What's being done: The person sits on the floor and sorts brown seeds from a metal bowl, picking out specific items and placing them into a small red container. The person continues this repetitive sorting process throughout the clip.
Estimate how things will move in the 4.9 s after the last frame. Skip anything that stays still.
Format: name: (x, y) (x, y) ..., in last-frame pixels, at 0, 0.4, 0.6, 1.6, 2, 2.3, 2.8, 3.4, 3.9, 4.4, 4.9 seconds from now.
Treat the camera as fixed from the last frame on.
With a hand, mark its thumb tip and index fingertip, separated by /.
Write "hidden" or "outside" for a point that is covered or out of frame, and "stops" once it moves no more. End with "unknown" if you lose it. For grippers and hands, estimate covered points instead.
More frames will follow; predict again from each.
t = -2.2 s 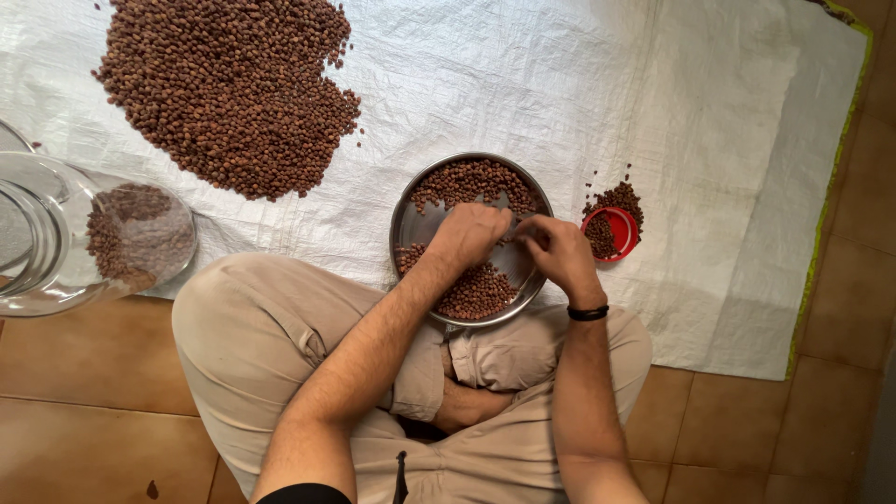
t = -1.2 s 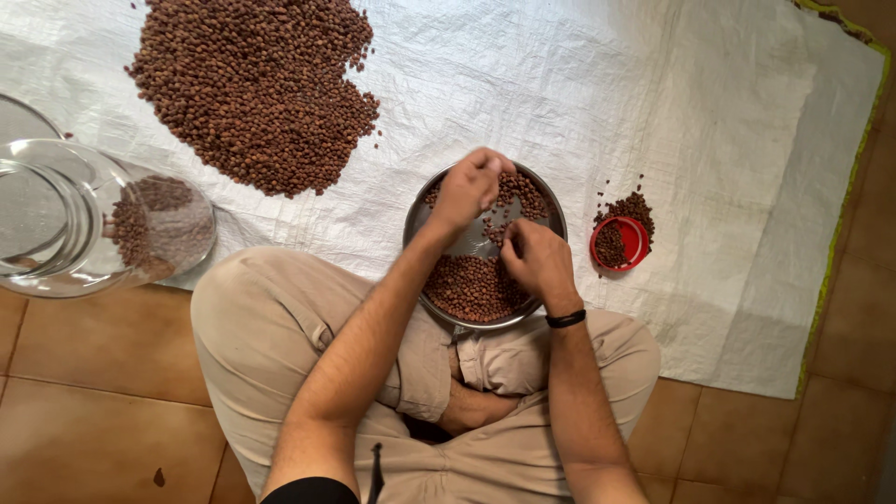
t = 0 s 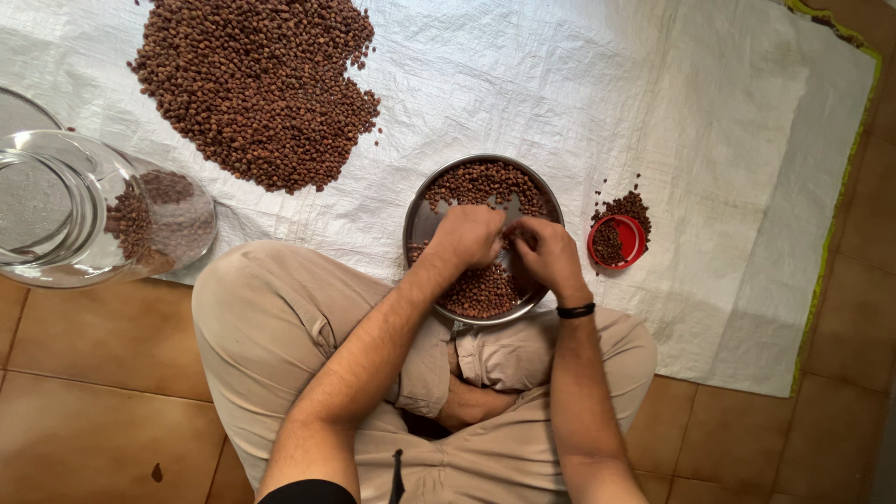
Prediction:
left hand: (494, 236)/(491, 229) (489, 191)/(486, 205) (478, 217)/(475, 212) (492, 231)/(499, 220) (492, 238)/(501, 238) (490, 244)/(500, 241) (499, 244)/(501, 240) (486, 247)/(497, 243) (491, 249)/(501, 245) (489, 188)/(494, 201) (465, 226)/(468, 220)
right hand: (516, 237)/(512, 227) (515, 219)/(527, 216) (506, 243)/(524, 232) (513, 253)/(513, 241) (509, 259)/(511, 247) (512, 260)/(514, 247) (557, 222)/(547, 221) (523, 239)/(518, 228) (516, 243)/(518, 231) (503, 240)/(510, 236) (497, 242)/(518, 235)

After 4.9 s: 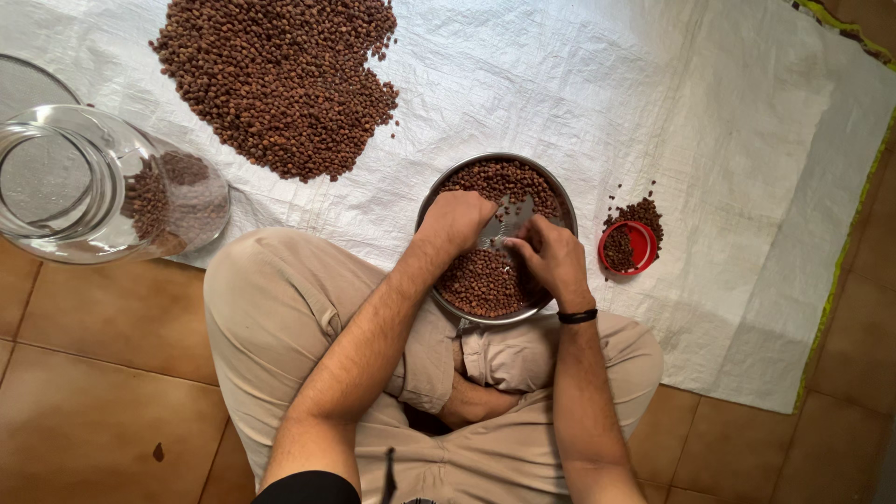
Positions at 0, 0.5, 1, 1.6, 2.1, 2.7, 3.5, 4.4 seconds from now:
left hand: (475, 225)/(479, 219) (491, 222)/(489, 214) (502, 169)/(513, 197) (548, 217)/(547, 252) (523, 219)/(509, 212) (509, 222)/(523, 211) (534, 191)/(532, 205) (535, 208)/(540, 207)
right hand: (507, 242)/(528, 236) (510, 231)/(529, 231) (530, 216)/(531, 221) (566, 219)/(566, 214) (551, 226)/(543, 198) (555, 215)/(561, 209) (555, 210)/(559, 204) (584, 219)/(577, 215)

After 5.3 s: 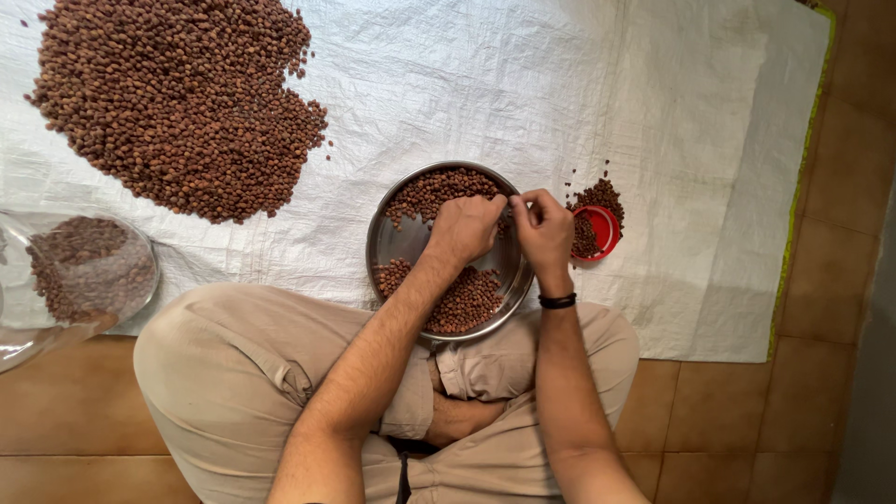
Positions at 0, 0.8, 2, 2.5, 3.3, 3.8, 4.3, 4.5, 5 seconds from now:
left hand: (493, 218)/(492, 209) (484, 196)/(481, 191) (484, 167)/(483, 179) (480, 205)/(475, 198) (469, 221)/(466, 214) (464, 228)/(465, 223) (469, 186)/(476, 208) (484, 196)/(484, 211) (472, 176)/(484, 184)
right hand: (517, 202)/(520, 205) (547, 207)/(536, 203) (496, 219)/(496, 209) (496, 226)/(496, 214) (491, 231)/(495, 223) (505, 228)/(506, 221) (499, 233)/(501, 225) (529, 218)/(528, 218) (492, 217)/(496, 212)

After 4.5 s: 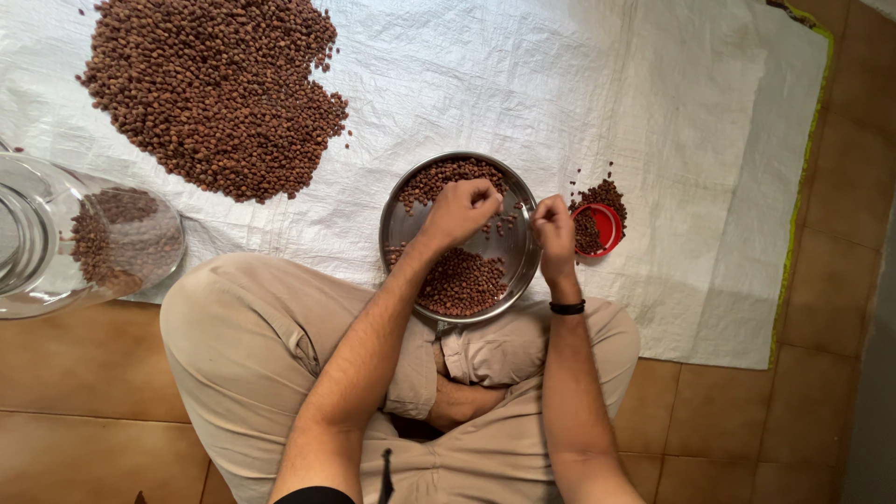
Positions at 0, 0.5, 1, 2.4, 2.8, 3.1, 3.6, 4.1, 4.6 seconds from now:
left hand: (495, 194)/(496, 209) (484, 173)/(496, 182) (485, 211)/(480, 211) (472, 201)/(465, 192) (470, 206)/(473, 199) (472, 206)/(476, 201) (483, 204)/(480, 202) (478, 181)/(481, 192) (476, 198)/(469, 191)
right hand: (539, 216)/(538, 216) (503, 215)/(507, 210) (545, 214)/(539, 211) (493, 217)/(492, 207) (491, 221)/(495, 211) (505, 206)/(502, 185) (501, 204)/(499, 192) (513, 191)/(506, 196) (489, 204)/(490, 195)

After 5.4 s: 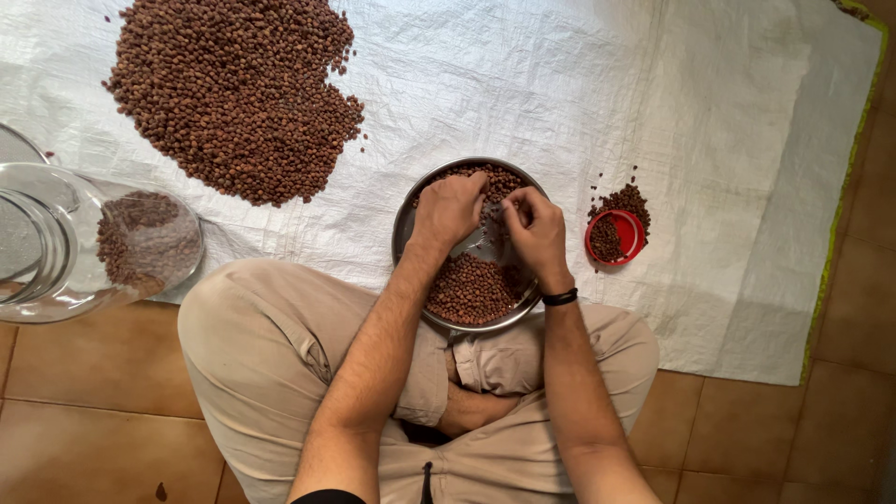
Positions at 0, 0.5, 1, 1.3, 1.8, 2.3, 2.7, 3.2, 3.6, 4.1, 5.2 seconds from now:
left hand: (480, 190)/(476, 189) (477, 203)/(483, 201) (480, 195)/(475, 197) (479, 197)/(480, 196) (478, 200)/(486, 194) (479, 221)/(485, 197) (482, 171)/(486, 189) (508, 197)/(501, 188) (496, 199)/(502, 195) (506, 205)/(501, 200) (511, 176)/(506, 205)
right hand: (508, 204)/(510, 204) (537, 201)/(531, 201) (515, 209)/(504, 193) (522, 207)/(517, 190) (507, 208)/(505, 197) (514, 211)/(514, 208) (522, 200)/(521, 199) (557, 207)/(549, 205) (520, 209)/(518, 193) (519, 211)/(521, 201) (518, 210)/(521, 207)

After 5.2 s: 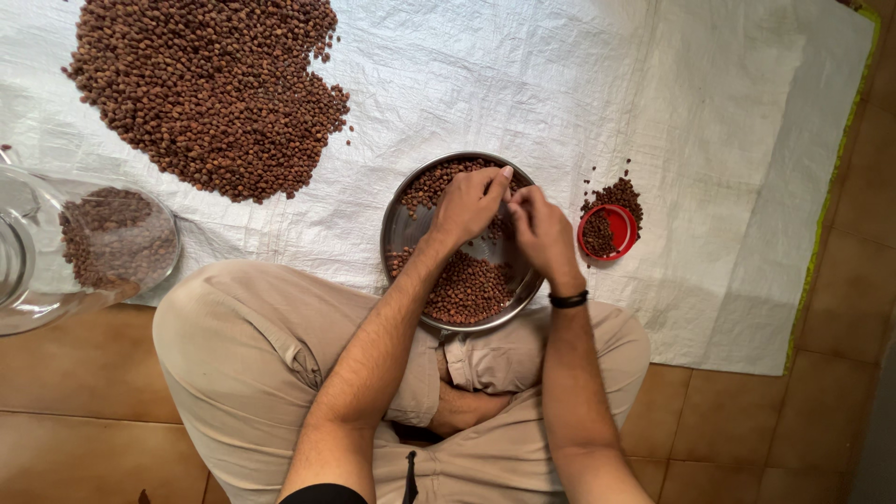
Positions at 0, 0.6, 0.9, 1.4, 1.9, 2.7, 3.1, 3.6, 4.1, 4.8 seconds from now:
small handful of brown seeds: hidden hidden hidden hidden hidden (664, 218) (622, 213) (599, 230) stops
left hand: (505, 171)/(500, 200) (537, 237)/(548, 260) (552, 245)/(548, 286) (595, 348)/(578, 369) (614, 414)/(605, 405) (453, 245)/(444, 254) (473, 242)/(461, 247) (461, 225)/(461, 217) (448, 219)/(453, 207) (463, 221)/(468, 203)
right hand: (512, 206)/(516, 202) (537, 245)/(536, 236) (578, 274)/(584, 266) (548, 295)/(528, 297) (544, 308)/(533, 318) (697, 197)/(674, 205) (655, 190)/(630, 199) (650, 195)/(631, 194) (529, 229)/(526, 201) (492, 233)/(496, 229)

